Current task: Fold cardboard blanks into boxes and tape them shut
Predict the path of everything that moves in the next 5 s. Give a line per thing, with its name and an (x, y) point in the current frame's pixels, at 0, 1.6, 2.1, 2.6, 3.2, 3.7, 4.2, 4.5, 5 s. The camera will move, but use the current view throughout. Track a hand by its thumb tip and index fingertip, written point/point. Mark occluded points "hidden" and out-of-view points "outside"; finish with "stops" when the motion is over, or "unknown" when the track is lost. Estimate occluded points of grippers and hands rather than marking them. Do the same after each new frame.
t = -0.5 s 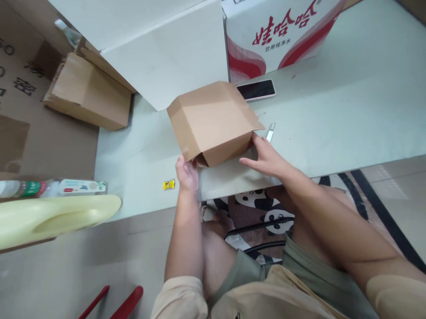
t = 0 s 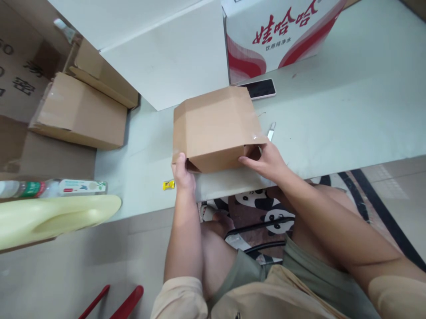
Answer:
brown cardboard box: (216, 128) hidden hidden (216, 148) (204, 139) (281, 137) outside stops
white utility knife: (270, 133) (270, 133) (270, 133) (270, 133) (270, 133) (270, 133) (270, 133) (270, 133) (249, 133)
right hand: (239, 157)/(244, 142) (288, 121)/(281, 132) unknown

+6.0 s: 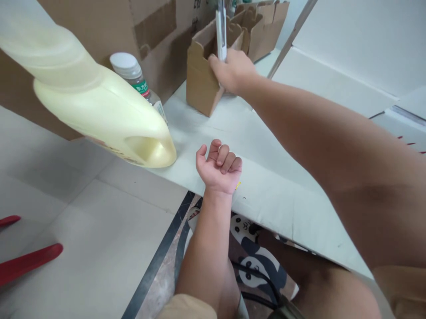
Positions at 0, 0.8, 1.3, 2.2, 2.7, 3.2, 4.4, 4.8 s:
brown cardboard box: (210, 69) (341, 195) (314, 187) (297, 190) (302, 195) (307, 198) (320, 167) (328, 187)
white utility knife: (222, 31) outside outside outside outside outside outside outside
left hand: (204, 145)/(217, 145) (314, 156)/(318, 156) (332, 168)/(320, 174) (355, 197)/(325, 181) (367, 219)/(338, 185) (360, 214)/(337, 194) (324, 203)/(314, 200) (339, 223)/(331, 211)
right hand: (208, 61)/(215, 69) (419, 226)/(399, 208) (406, 214)/(389, 193) (416, 232)/(413, 220) (413, 236)/(392, 231) outside/(409, 241) outside outside/(424, 248)

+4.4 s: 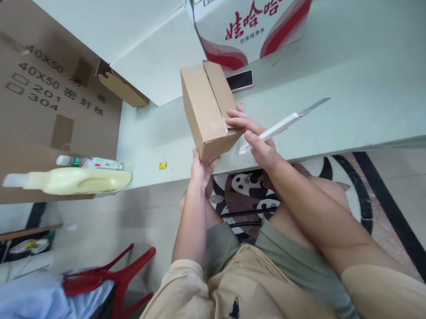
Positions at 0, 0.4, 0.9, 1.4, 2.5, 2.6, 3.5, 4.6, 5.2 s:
brown cardboard box: (210, 109) (215, 123) (218, 126) (224, 122) (220, 120) (220, 120) (220, 116) (223, 123) (204, 138)
white utility knife: (283, 125) (287, 121) (307, 95) hidden (294, 106) (286, 111) (263, 146) (316, 117) (251, 133)
left hand: (194, 145)/(208, 142) (207, 151)/(204, 146) (220, 133)/(226, 123) (234, 130)/(238, 118) (225, 139)/(233, 125) (225, 139)/(234, 125) (225, 138)/(234, 124) (220, 145)/(225, 131) (207, 169)/(197, 163)
right hand: (245, 133)/(226, 125) (246, 127)/(235, 131) (266, 105)/(260, 109) unknown

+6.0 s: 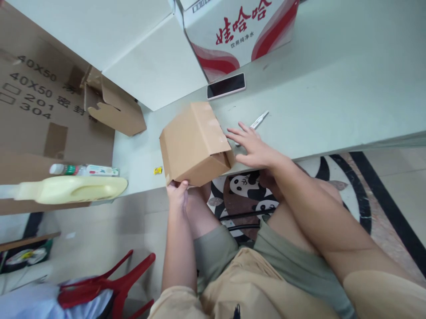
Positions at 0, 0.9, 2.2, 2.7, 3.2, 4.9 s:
brown cardboard box: (195, 144) (198, 135) hidden (218, 189) (193, 132) hidden
left hand: (186, 180)/(177, 167) (187, 170)/(176, 161) unknown
right hand: (236, 157)/(222, 138) (222, 153)/(231, 145) (234, 139)/(231, 139) (226, 159)/(226, 159) (238, 125)/(237, 123) (281, 102)/(285, 96)

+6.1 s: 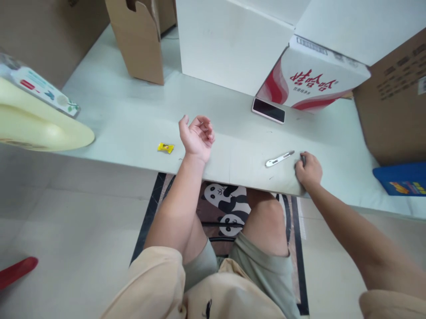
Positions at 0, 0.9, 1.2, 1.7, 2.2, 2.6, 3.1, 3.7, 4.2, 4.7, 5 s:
brown cardboard box: (138, 40) (138, 40) (138, 40) (150, 33) (243, 123) (263, 139) (258, 132) (258, 136) (251, 145) (242, 142) (225, 118)
white utility knife: (279, 159) (262, 135) (191, 74) (179, 56) (306, 144) (309, 169) (294, 161) (299, 166) (295, 163) (304, 165) (263, 162)
left hand: (180, 107)/(205, 122) (162, 115)/(180, 119) (162, 118)/(175, 118) (163, 121)/(173, 120) (151, 107)/(159, 110) (206, 115)/(225, 128) (225, 109)/(226, 117) (235, 123)/(227, 105) (239, 141)/(235, 114) (226, 134)/(232, 126) (195, 127)/(198, 122)
right hand: (299, 162)/(299, 154) (258, 138)/(254, 138) (179, 78)/(171, 59) (163, 61)/(163, 52) (276, 147)/(277, 138) (290, 156)/(310, 137) (282, 148)/(277, 141) (293, 152)/(290, 146) (289, 156)/(298, 140) (309, 153)/(301, 143) (272, 161)/(266, 146)

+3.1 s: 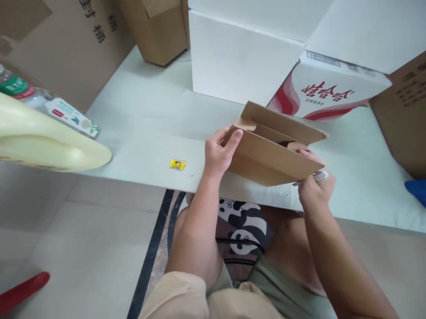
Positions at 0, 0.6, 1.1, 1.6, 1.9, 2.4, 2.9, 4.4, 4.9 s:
brown cardboard box: (274, 146) (284, 149) (283, 160) (269, 156) (252, 133) (262, 132) (277, 137) (287, 148) (286, 148)
white utility knife: (315, 177) (321, 182) (315, 178) (326, 181) (277, 176) (280, 183) (297, 192) hidden (362, 195)
left hand: (243, 129)/(242, 135) (252, 141)/(243, 122) (257, 159)/(251, 132) (242, 152)/(248, 143) (210, 144)/(212, 139) (235, 144)/(239, 146) (259, 160)/(255, 155) (304, 193)/(295, 170) (301, 193)/(295, 169)
right hand: (303, 164)/(296, 156) (316, 169)/(311, 162) (311, 173)/(320, 155) (335, 170)/(323, 158) (290, 177)/(283, 161) (295, 179)/(291, 157) (314, 184)/(303, 170) unknown

